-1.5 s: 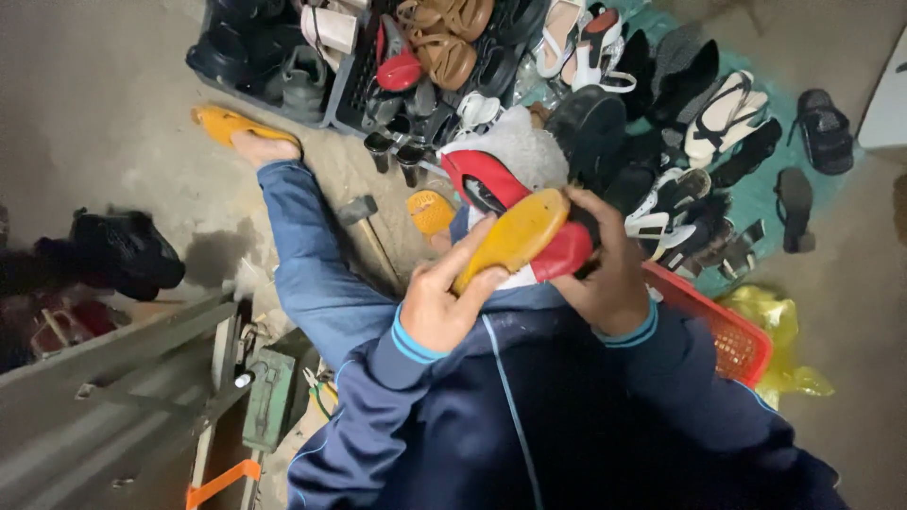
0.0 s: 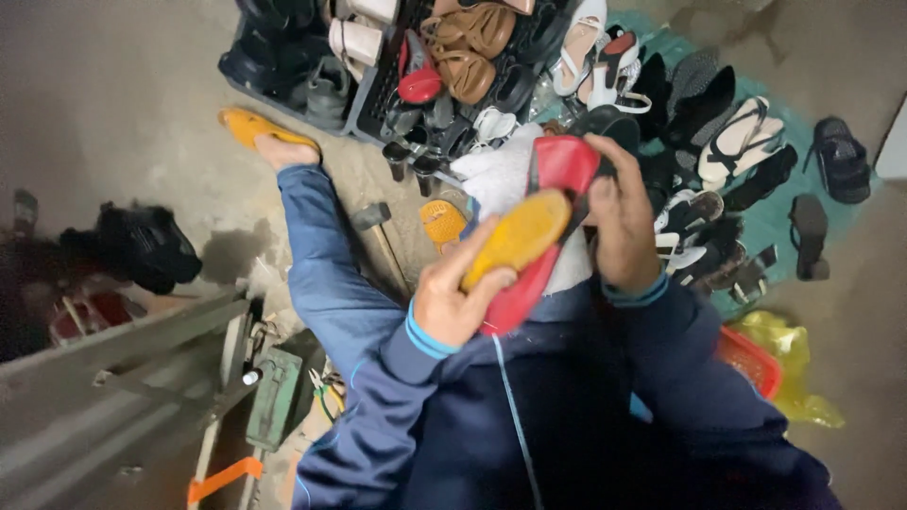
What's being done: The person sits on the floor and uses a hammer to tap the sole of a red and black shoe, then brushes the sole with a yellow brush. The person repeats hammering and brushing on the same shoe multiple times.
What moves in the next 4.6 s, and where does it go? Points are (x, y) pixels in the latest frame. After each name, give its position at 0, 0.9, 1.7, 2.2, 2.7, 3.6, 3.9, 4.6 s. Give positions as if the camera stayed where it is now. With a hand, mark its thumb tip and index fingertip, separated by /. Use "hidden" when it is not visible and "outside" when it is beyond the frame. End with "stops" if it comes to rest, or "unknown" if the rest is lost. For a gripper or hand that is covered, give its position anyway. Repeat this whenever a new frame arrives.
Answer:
red and black shoe: (546, 234) (558, 267) (561, 218) (540, 228) (563, 193) (548, 216) (506, 214) (559, 257)
yellow brush: (519, 238) (517, 224) (546, 251) (508, 220) (516, 248) (526, 268) (480, 240) (499, 212)
left hand: (515, 269)/(493, 214) (512, 255)/(483, 209) (544, 282)/(530, 232) (519, 246)/(486, 200) (514, 272)/(490, 224) (522, 296)/(504, 253) (469, 267)/(456, 229) (493, 245)/(473, 201)
right hand: (589, 184)/(589, 136) (576, 184)/(549, 166) (599, 144)/(564, 121) (588, 170)/(565, 133) (619, 162)/(585, 122) (580, 263)/(556, 240) (528, 265)/(529, 225) (598, 259)/(573, 251)

